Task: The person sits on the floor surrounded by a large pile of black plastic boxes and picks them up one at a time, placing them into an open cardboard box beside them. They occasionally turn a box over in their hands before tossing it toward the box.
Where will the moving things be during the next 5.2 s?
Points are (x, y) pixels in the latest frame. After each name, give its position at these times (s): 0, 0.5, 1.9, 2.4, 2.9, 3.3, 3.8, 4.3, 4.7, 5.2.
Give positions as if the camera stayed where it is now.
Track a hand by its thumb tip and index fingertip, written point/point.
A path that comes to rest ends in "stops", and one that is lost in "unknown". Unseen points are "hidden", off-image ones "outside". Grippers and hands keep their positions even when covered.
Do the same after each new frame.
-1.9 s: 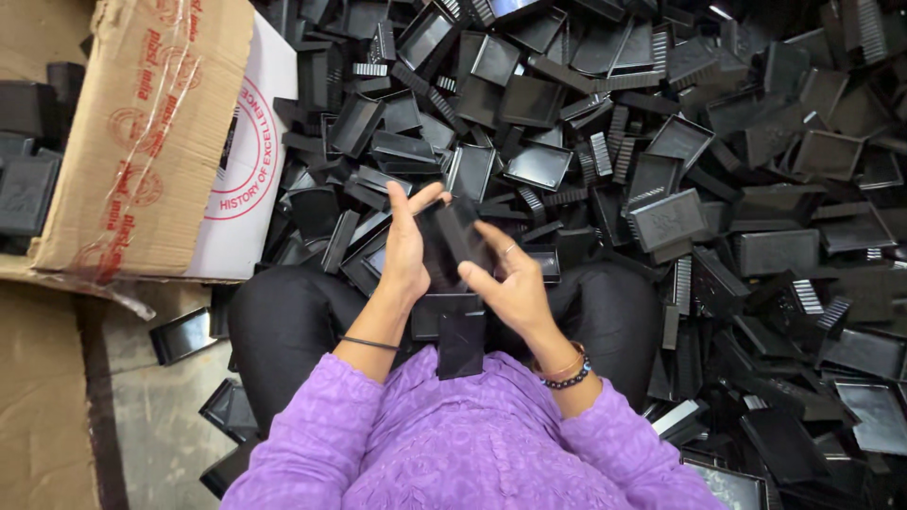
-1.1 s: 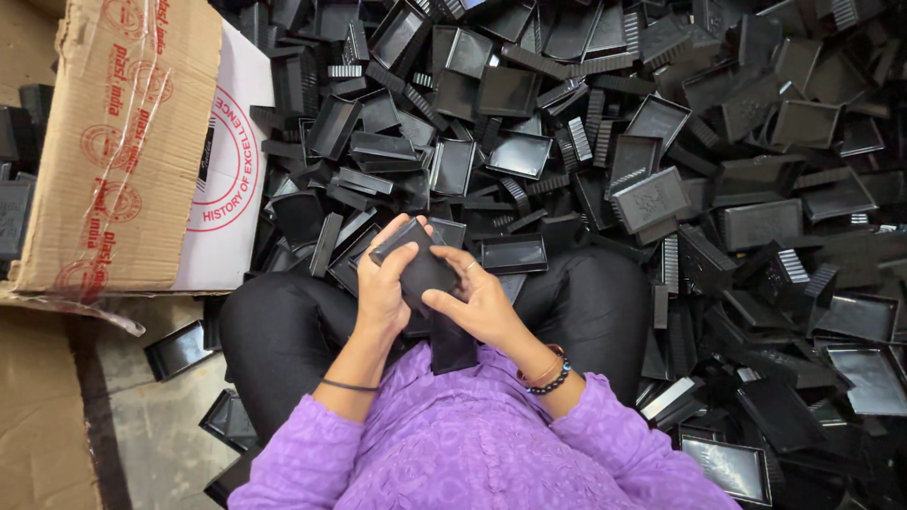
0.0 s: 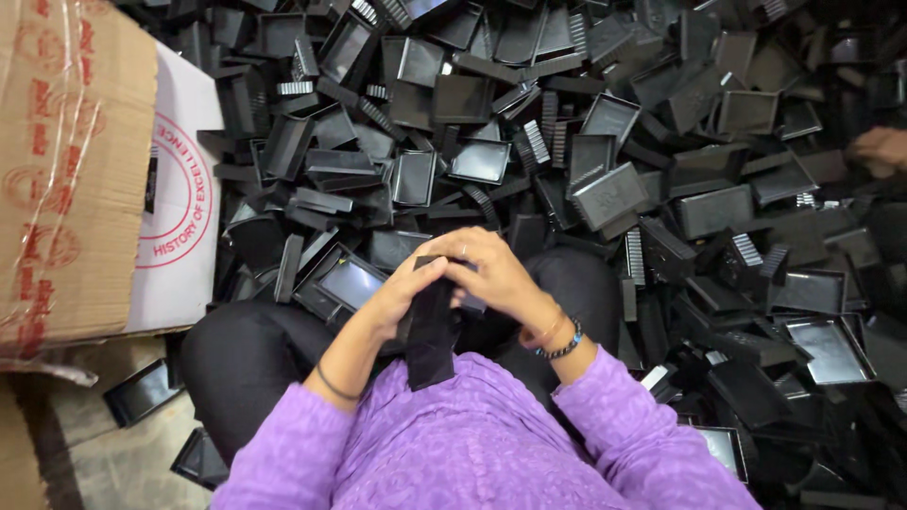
black plastic box half: (442, 280) (384, 300) (382, 255) (94, 213) hidden hidden hidden hidden hidden hidden
black plastic box lid: hidden hidden (416, 291) (115, 233) hidden hidden hidden hidden hidden hidden
black plastic box half: hidden hidden hidden (478, 206) (427, 247) (362, 260) (371, 266) (389, 261) (370, 248) hidden
black plastic box lid: hidden hidden hidden hidden hidden hidden (483, 213) (407, 270) (385, 267) hidden
left hand: (423, 256)/(445, 241) (367, 258)/(379, 252) (394, 256)/(378, 227) (171, 229)/(131, 186) (427, 246)/(399, 210) (355, 235)/(344, 213) (322, 221)/(361, 221) (339, 226)/(379, 220) (368, 244)/(358, 212) unknown
right hand: (446, 261)/(441, 243) (468, 193)/(479, 187) (409, 309)/(415, 267) (477, 235)/(492, 212) (445, 273)/(448, 264) (493, 231)/(525, 223) (476, 225)/(492, 194) (400, 291)/(411, 254) (389, 290)/(390, 259) (407, 266)/(411, 241)

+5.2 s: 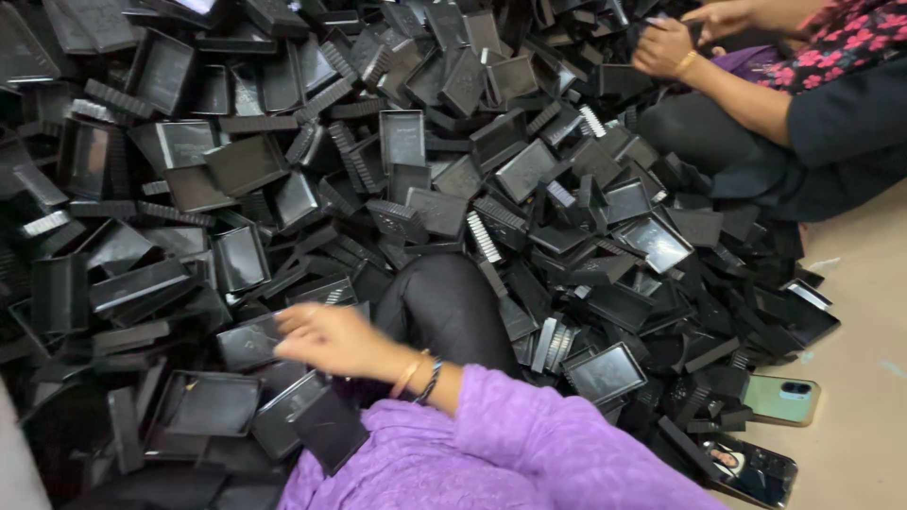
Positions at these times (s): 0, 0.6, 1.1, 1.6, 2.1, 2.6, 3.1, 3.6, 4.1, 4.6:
glossy black plastic tray: (242, 258) (247, 260) (261, 339) (346, 333) (351, 309) (298, 357) hidden hidden hidden hidden
black plastic box lid: hidden hidden hidden (344, 286) (360, 294) (303, 347) hidden hidden hidden hidden
black plastic box half: (397, 221) (397, 221) (397, 221) (397, 221) (397, 221) (397, 221) (390, 237) (176, 425) (231, 386) (278, 407)
black plastic box lid: hidden hidden hidden hidden hidden hidden hidden (322, 147) (323, 258) (313, 337)
right hand: (290, 352)/(285, 323) (269, 256)/(289, 249) (298, 303)/(313, 297) (370, 281)/(370, 252) (369, 327)/(362, 287) (349, 374)/(332, 329) (401, 243)/(411, 224) (311, 181)/(322, 131) (314, 284)/(312, 220) (302, 359)/(290, 297)

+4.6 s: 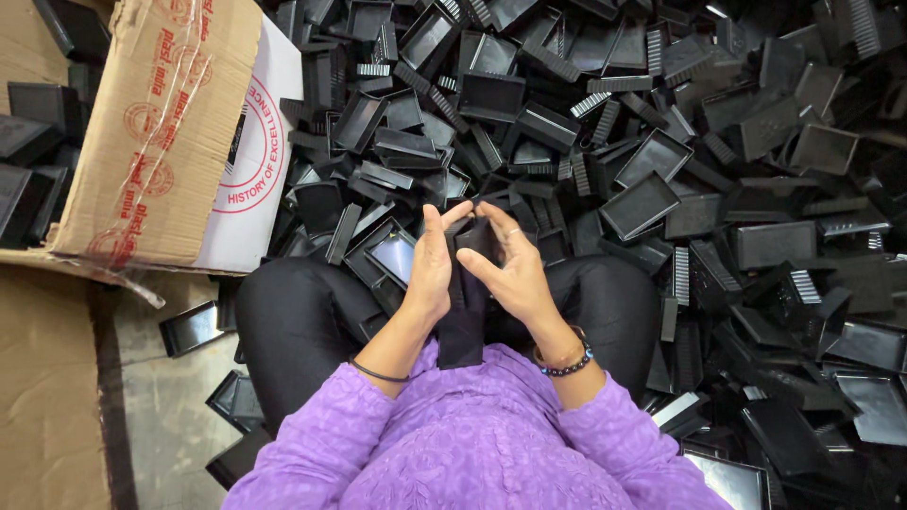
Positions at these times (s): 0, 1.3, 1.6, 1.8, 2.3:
black plastic box half: (458, 269) (263, 192) hidden hidden hidden
black plastic box lid: (479, 246) (268, 187) hidden hidden hidden
black plastic box half: hidden hidden (509, 227) (437, 266) (399, 284)
left hand: (424, 208)/(473, 204) (271, 178)/(215, 158) (94, 61)/outside (432, 231)/(391, 190) (389, 231)/(399, 232)
right hand: (463, 257)/(482, 206) (485, 255)/(493, 235) (510, 247)/(517, 240) (451, 279)/(452, 265) (526, 185)/(532, 177)

